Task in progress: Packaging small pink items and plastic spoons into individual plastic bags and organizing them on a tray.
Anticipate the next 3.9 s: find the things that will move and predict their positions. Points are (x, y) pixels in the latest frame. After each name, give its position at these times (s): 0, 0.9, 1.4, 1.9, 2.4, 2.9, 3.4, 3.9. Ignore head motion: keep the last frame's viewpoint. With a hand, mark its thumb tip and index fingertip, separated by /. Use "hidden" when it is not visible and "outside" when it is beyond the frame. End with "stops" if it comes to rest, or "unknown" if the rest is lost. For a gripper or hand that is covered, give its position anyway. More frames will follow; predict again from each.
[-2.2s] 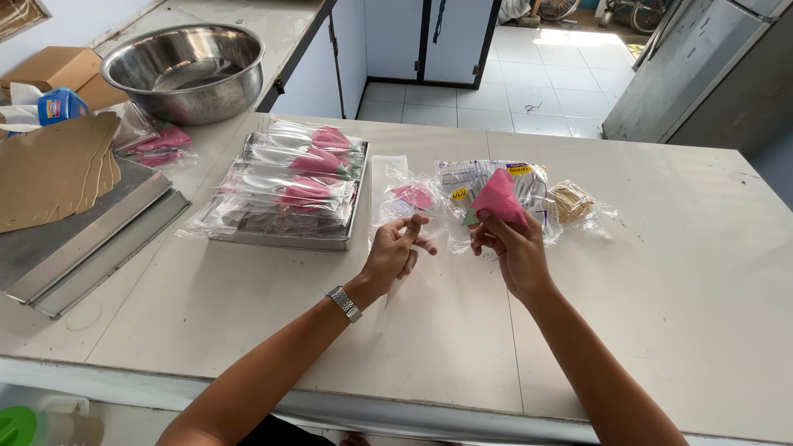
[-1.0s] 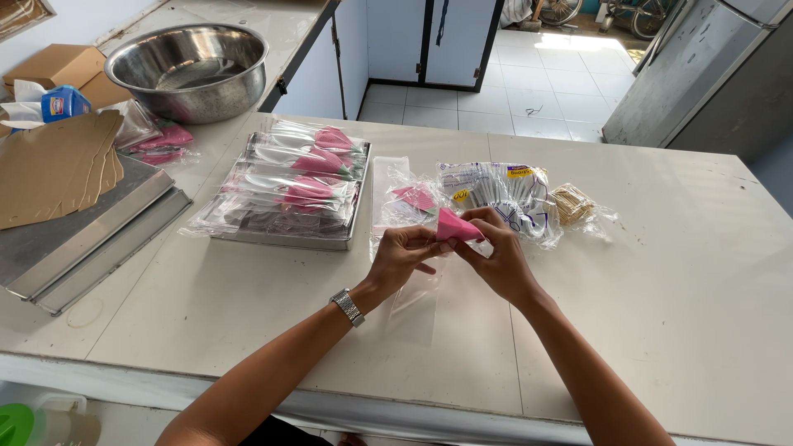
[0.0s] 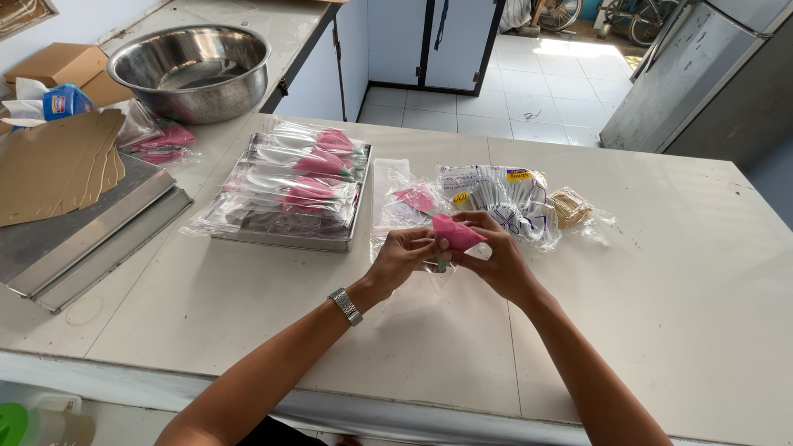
pink folded napkin with green tip: (455, 234) (427, 220) (434, 225) (440, 231) (463, 258) (445, 237) (439, 229) (452, 242)
small clear plastic bag: (429, 270) (417, 263) (422, 262) (424, 286) (434, 300) (425, 294) (420, 271) (429, 272)
white plastic spoon: hidden hidden hidden (499, 205) (487, 240) (456, 227) (525, 215) (522, 210)
left hand: (449, 243)/(450, 241) (422, 214)/(425, 215) (428, 220)/(430, 217) (447, 243)/(441, 230) (467, 272)/(470, 255) (457, 248)/(457, 233) (445, 239)/(439, 229) (457, 255)/(451, 242)
right hand: (446, 256)/(448, 248) (485, 240)/(475, 237) (472, 236)/(483, 239) (551, 197)/(548, 196) (512, 205)/(512, 192) (461, 238)/(452, 227) (515, 204)/(519, 193) (537, 192)/(542, 185)

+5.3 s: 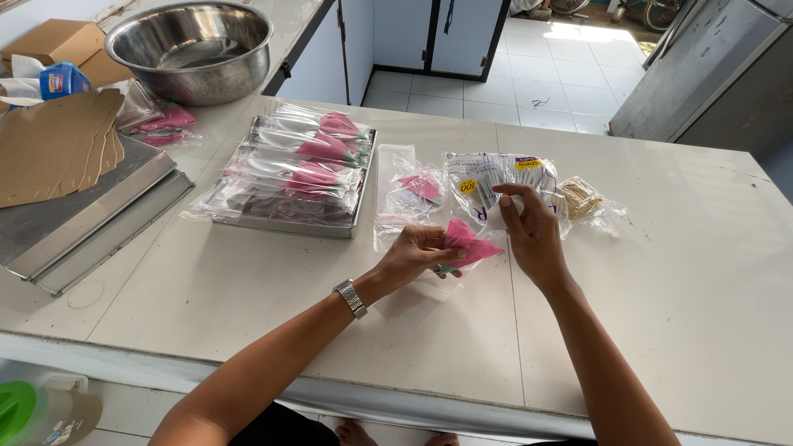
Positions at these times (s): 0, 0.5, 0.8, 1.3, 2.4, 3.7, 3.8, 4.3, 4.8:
pink folded napkin with green tip: (467, 247) (453, 265) (452, 267) (438, 282) (425, 301) stops
small clear plastic bag: (444, 274) (445, 274) (446, 274) (438, 279) (426, 298) (428, 302) (426, 302) (428, 297) (431, 291)
white plastic spoon: (494, 223) (474, 236) (472, 239) (456, 250) (450, 267) stops
wooden toothpick: hidden hidden hidden hidden hidden (614, 203) (669, 196) (484, 230) (471, 241)
left hand: (465, 255)/(462, 251) (462, 248)/(460, 243) (462, 256)/(463, 237) (459, 268)/(462, 251) (459, 267)/(460, 250) (461, 270)/(463, 252) (462, 269)/(465, 252) (466, 278)/(471, 255) (464, 270)/(468, 251)
right hand: (507, 203)/(499, 193) (491, 203)/(482, 197) (490, 208)/(496, 202) (473, 217)/(475, 216) (645, 214)/(638, 211) (627, 201)/(629, 205) (685, 207)/(680, 208) (494, 214)/(494, 219) (480, 240)/(472, 256)

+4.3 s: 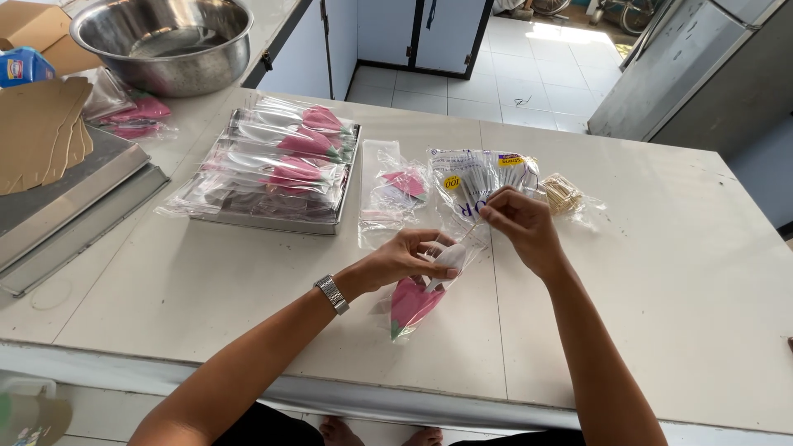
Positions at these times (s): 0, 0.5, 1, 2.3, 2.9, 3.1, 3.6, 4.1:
pink folded napkin with green tip: (411, 304) (414, 301) (418, 297) (452, 236) (455, 252) (450, 247) (446, 239) (447, 252)
small clear plastic bag: (416, 295) (419, 288) (422, 282) (463, 219) (449, 228) (448, 222) (448, 214) (448, 225)
white plastic spoon: (441, 268) (441, 262) (437, 255) (476, 202) (441, 217) (443, 214) stops
wooden toothpick: (472, 228) (460, 239) hidden hidden hidden hidden hidden hidden
left hand: (455, 276)/(459, 252) (452, 267)/(456, 248) (452, 261)/(454, 246) (437, 229)/(441, 219) (438, 231)/(437, 214) (436, 226)/(436, 211) (441, 222)/(429, 189) (444, 235)/(436, 200)
right hand: (482, 211)/(482, 216) (468, 237)/(460, 253) (457, 255)/(458, 255) (490, 216)/(504, 172) (479, 210)/(466, 215) (467, 224)/(460, 208) (467, 223)/(463, 220) (466, 223)/(463, 223)

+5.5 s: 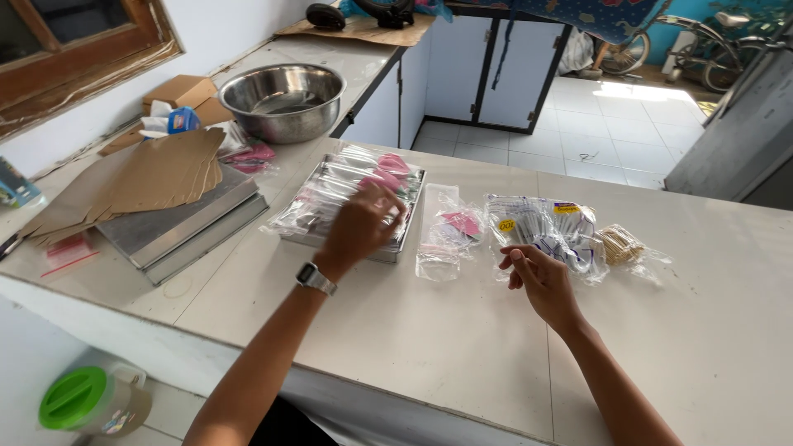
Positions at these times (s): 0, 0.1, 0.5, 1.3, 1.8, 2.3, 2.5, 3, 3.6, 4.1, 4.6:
small clear plastic bag: hidden hidden hidden (444, 240) (442, 240) (446, 238) (447, 241) (459, 244) (466, 259) (483, 262) (467, 247)
left hand: (404, 216)/(398, 210) (445, 256)/(442, 251) (459, 267)/(458, 259) (443, 262)/(447, 259) (443, 243)/(448, 241) (452, 243)/(449, 246) (457, 250)/(453, 251) (463, 270)/(466, 248) (458, 265)/(459, 254) (450, 259)/(464, 241) (448, 224)/(473, 231)
right hand: (516, 254)/(501, 253) (516, 254)/(503, 257) (511, 260)/(507, 272) (454, 269)/(455, 268) (450, 259)/(453, 250) (452, 261)/(457, 252) (455, 261)/(463, 260) (462, 263)/(462, 266) (456, 261)/(456, 265) (559, 219)/(553, 223) (489, 241)/(491, 233)

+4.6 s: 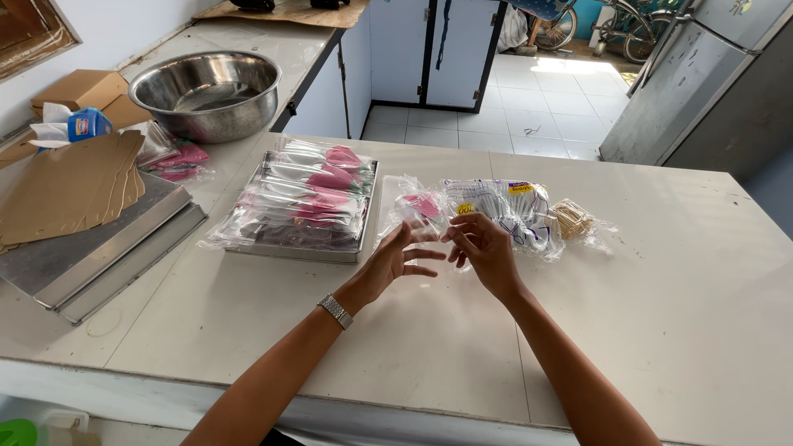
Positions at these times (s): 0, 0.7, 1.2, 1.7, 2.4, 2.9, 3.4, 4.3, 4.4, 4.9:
small clear plastic bag: (428, 242) (397, 280) (396, 281) (395, 273) (423, 245) (434, 260) stops
left hand: (405, 220)/(431, 223) (427, 241)/(433, 237) (419, 231)/(416, 231) (415, 232)/(411, 235) (431, 246)/(428, 244) (434, 237)/(430, 236) (434, 243)/(430, 239) stops
right hand: (448, 232)/(450, 224) (457, 231)/(451, 222) (450, 240)/(443, 233) (437, 217)/(434, 218) (438, 219)/(441, 222) (437, 214)/(439, 217) (434, 224)/(440, 223) stops

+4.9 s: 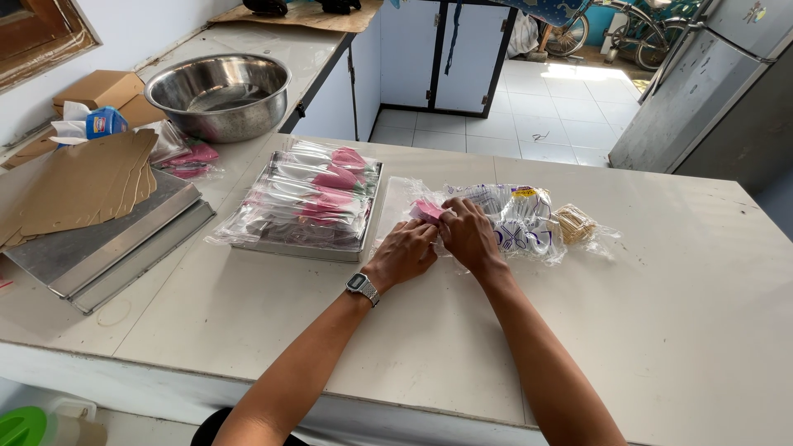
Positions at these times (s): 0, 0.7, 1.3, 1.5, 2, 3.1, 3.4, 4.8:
small clear plastic bag: (434, 264) (433, 257) (405, 260) (404, 262) (410, 277) (424, 286) (423, 286) (431, 273)
pink folded napkin with green tip: (429, 209) (433, 215) (498, 165) (500, 162) (501, 171) (474, 212) (488, 205) (463, 237)
left hand: (434, 248)/(434, 239) (430, 248)/(432, 239) (425, 200)/(427, 197) (426, 202)/(428, 200) (428, 222)/(433, 225) (450, 244)/(447, 235) stops
right hand: (441, 222)/(442, 222) (443, 212)/(443, 217) (493, 183)/(499, 181) (488, 184)/(497, 178) (493, 186)/(489, 184) (460, 224)/(468, 213) (472, 216)/(478, 206) (460, 243)/(454, 241)

